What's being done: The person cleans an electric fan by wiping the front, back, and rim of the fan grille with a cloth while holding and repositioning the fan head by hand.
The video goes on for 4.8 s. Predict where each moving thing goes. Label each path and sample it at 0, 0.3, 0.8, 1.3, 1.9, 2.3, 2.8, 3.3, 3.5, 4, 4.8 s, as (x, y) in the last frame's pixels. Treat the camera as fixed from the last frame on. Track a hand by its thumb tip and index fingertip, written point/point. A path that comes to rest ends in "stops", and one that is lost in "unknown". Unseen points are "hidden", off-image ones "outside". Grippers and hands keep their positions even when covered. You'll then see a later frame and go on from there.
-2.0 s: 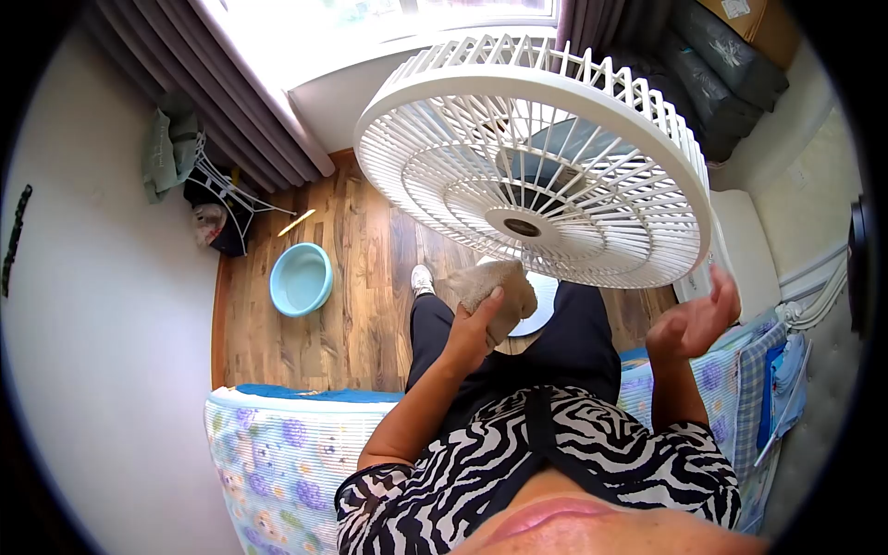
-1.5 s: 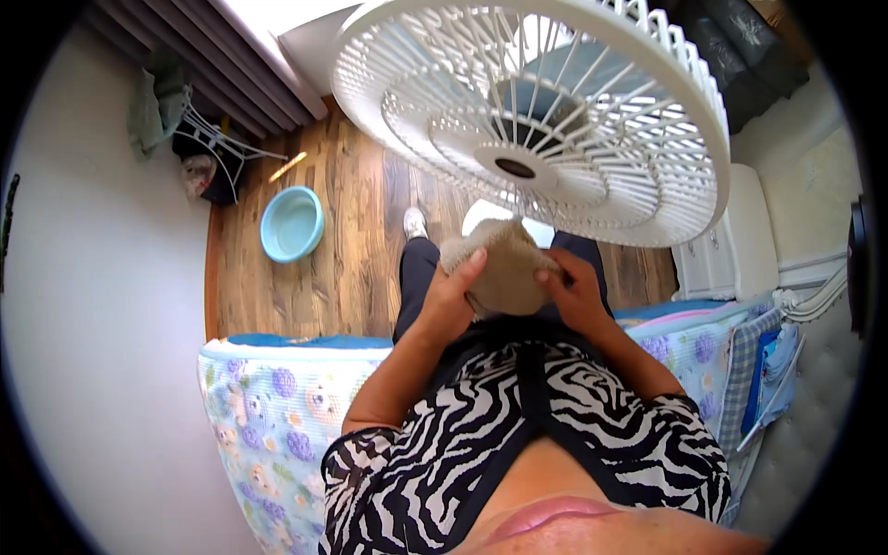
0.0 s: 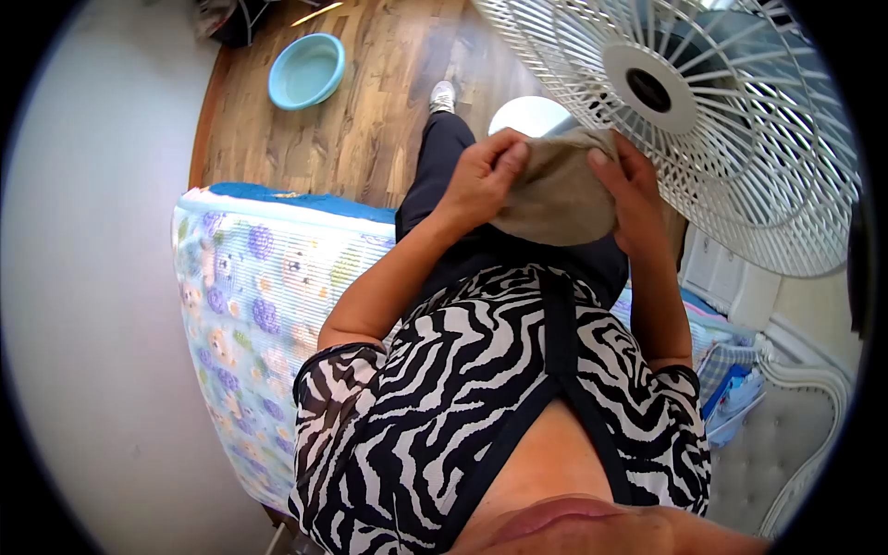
beige cleaning cloth: (558, 190) (528, 163) (571, 168) (623, 170) (630, 114) (656, 128) (670, 97) (640, 116) (610, 136) (651, 136) (624, 147)
white pedestal fan: (687, 83) (687, 83) (687, 83) (687, 83) (687, 83) (667, 78) (681, 78) stops
left hand: (524, 154)/(532, 151) (508, 111)/(541, 115) (573, 118)/(581, 114) (621, 160)/(606, 107) (622, 97)/(608, 84) (668, 86)/(646, 62) (663, 78)/(679, 53) (635, 78)/(665, 61) (625, 75)/(653, 65) (655, 63)/(670, 36) (625, 85)/(644, 59)
right hand: (594, 153)/(578, 139) (571, 184)/(582, 135) (589, 174)/(578, 154) (655, 179)/(655, 166) (792, 269)/(830, 330) (790, 259)/(805, 224) (791, 269)/(820, 227) stops

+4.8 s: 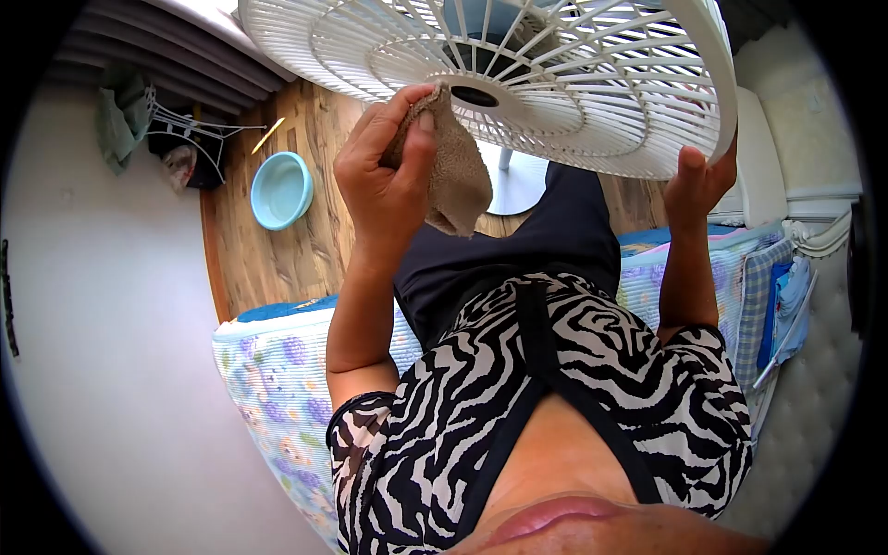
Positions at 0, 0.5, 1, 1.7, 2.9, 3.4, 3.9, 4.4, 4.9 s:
beige cleaning cloth: (452, 164) (473, 113) (464, 149) (456, 183) (449, 185) (435, 184) (326, 181) (308, 315) (269, 315)
left hand: (425, 118)/(426, 88) (457, 101)/(456, 69) (439, 108)/(441, 80) (421, 142)/(420, 114) (420, 147)/(418, 124) (408, 153)/(404, 130) (331, 195)/(323, 172) (246, 286)/(240, 270) (230, 312)/(227, 298)
right hand: (689, 150)/(720, 80) (682, 156)/(726, 85) (730, 226)/(761, 175) outside (500, 548)/(472, 529) (427, 472)/(415, 469) (293, 232)/(288, 267) (221, 318)/(237, 328) (202, 287)/(220, 294)

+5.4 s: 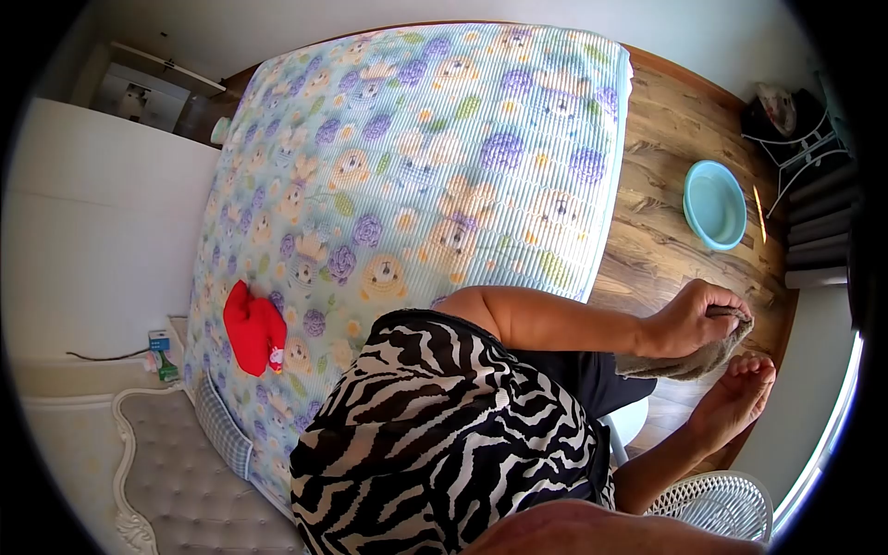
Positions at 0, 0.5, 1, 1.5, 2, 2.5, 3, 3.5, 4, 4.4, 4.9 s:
beige cleaning cloth: (697, 358) (700, 359) (703, 385) (690, 416) (684, 427) (680, 431) stops
left hand: (733, 322)/(742, 319) (734, 324)/(741, 323) (735, 348)/(743, 345) (733, 378)/(741, 380) (730, 392)/(738, 395) (723, 402)/(731, 406) (722, 405)/(730, 406) (722, 406)/(728, 409) (721, 408)/(729, 409) (722, 409)/(729, 410) (723, 399)/(726, 401)
right hand: (769, 373)/(760, 363) (775, 382)/(768, 360) (761, 446)/(766, 403) (734, 501)/(747, 449) (717, 523)/(738, 473) (702, 534)/(719, 495) (692, 528)/(712, 508) (697, 538)/(717, 495) (700, 525)/(715, 498) (701, 525)/(719, 497) (706, 521)/(730, 481)

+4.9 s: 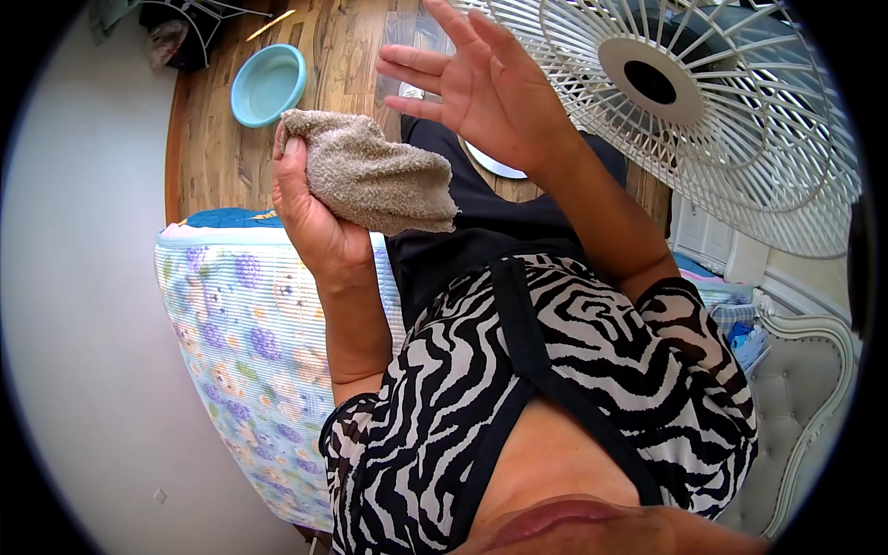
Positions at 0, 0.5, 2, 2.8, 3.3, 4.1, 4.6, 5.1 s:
beige cleaning cloth: (369, 172) (371, 179) (433, 188) (563, 147) (702, 120) (668, 98) (670, 94) (664, 104)
white pedestal fan: (677, 72) (677, 72) (677, 72) (677, 72) (679, 69) (694, 80) stops
left hand: (284, 146)/(299, 123) (290, 152)/(299, 125) (344, 139)/(358, 113) (537, 95)/(540, 61) (696, 153)/(712, 128) (679, 90)/(674, 71) (680, 93)/(676, 72) (684, 102)/(681, 85)
right hand: (491, 11)/(408, 12) (546, 8)/(411, 2) outside (659, 414)/(642, 369) (795, 226)/(822, 198) (784, 232)/(818, 204) (786, 247)/(816, 206) (786, 243)/(817, 208)

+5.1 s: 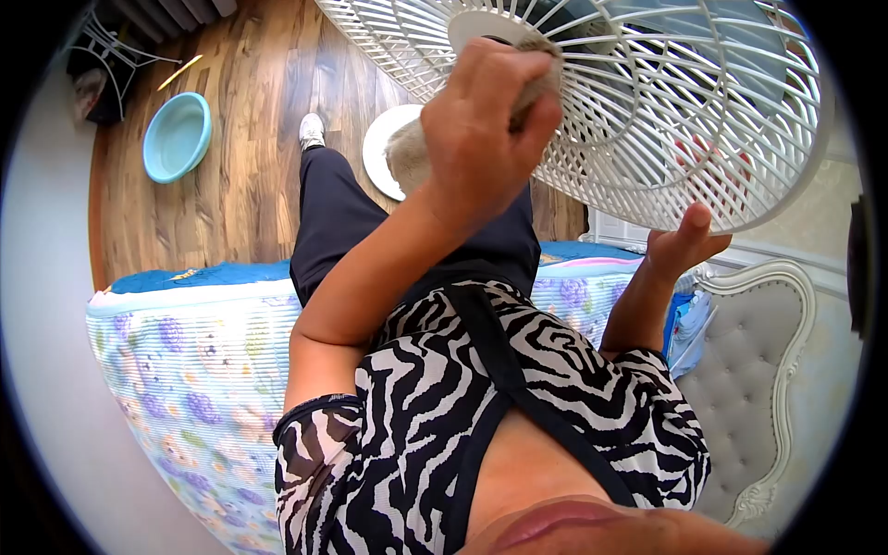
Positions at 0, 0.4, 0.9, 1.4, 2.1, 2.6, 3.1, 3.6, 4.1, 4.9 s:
beige cleaning cloth: (527, 90) (464, 67) (460, 56) (443, 54) (432, 76) (494, 64) (476, 92) (477, 98) (526, 124) (696, 206)
white pedestal fan: (576, 67) (569, 69) (570, 69) (570, 69) (561, 75) (560, 68) (543, 58) (536, 57) (530, 44) (542, 16)
left hand: (551, 82)/(543, 65) (491, 48)/(473, 38) (506, 39)/(476, 29) (491, 30)/(462, 20) (462, 54)/(449, 39) (514, 42)/(512, 20) (498, 62)/(487, 39) (493, 78)/(496, 62) (529, 97)/(532, 81) (705, 155)/(731, 144)
right hand: (702, 203)/(734, 160) (702, 206)/(732, 159) (703, 204)/(734, 163) (701, 206)/(736, 164) (690, 214)/(730, 171) (692, 213)/(729, 172) (694, 206)/(738, 164) (691, 206)/(739, 162) (684, 200)/(742, 160) (670, 197)/(747, 166)

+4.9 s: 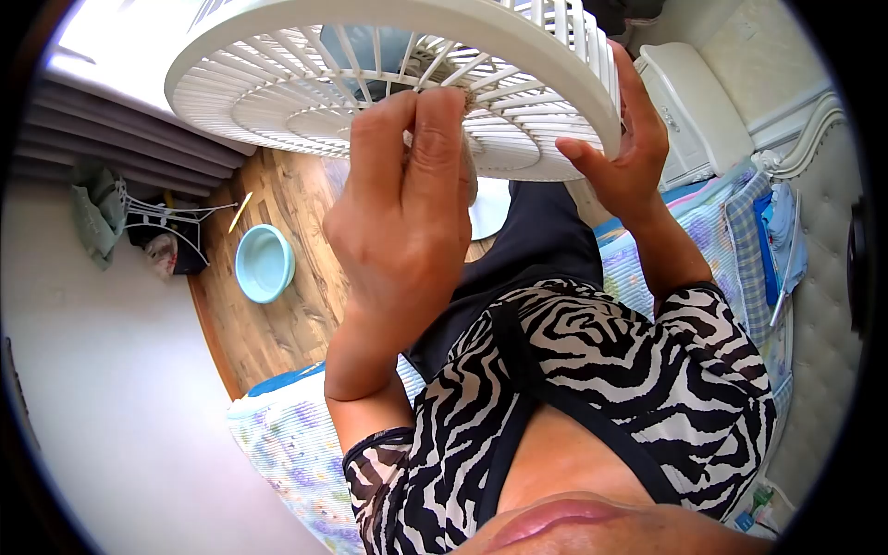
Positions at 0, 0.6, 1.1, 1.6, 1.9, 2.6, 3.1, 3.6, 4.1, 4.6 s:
beige cleaning cloth: (468, 164) (517, 162) (498, 214) (544, 210) (561, 232) (500, 238) (526, 228) (534, 245) (521, 207) (618, 202)
white pedestal fan: (395, 76) (399, 65) (415, 56) (422, 90) stops
left hand: (446, 123)/(455, 91) (471, 125)/(487, 92) (453, 162)/(451, 144) (503, 170)/(498, 155) (534, 181)/(524, 159) (493, 232)/(481, 211) (543, 238)/(520, 215) (503, 202)/(485, 191) (452, 181)/(446, 174) (536, 152)/(512, 92)
right hand: (550, 139)/(603, 42) (559, 135)/(613, 36) (597, 132)/(648, 39) (621, 252)/(641, 172) (571, 237)/(563, 205) (566, 209)/(562, 200) (550, 238)/(539, 215) (552, 235)/(526, 251) (581, 235)/(562, 231) (577, 218)/(577, 181)

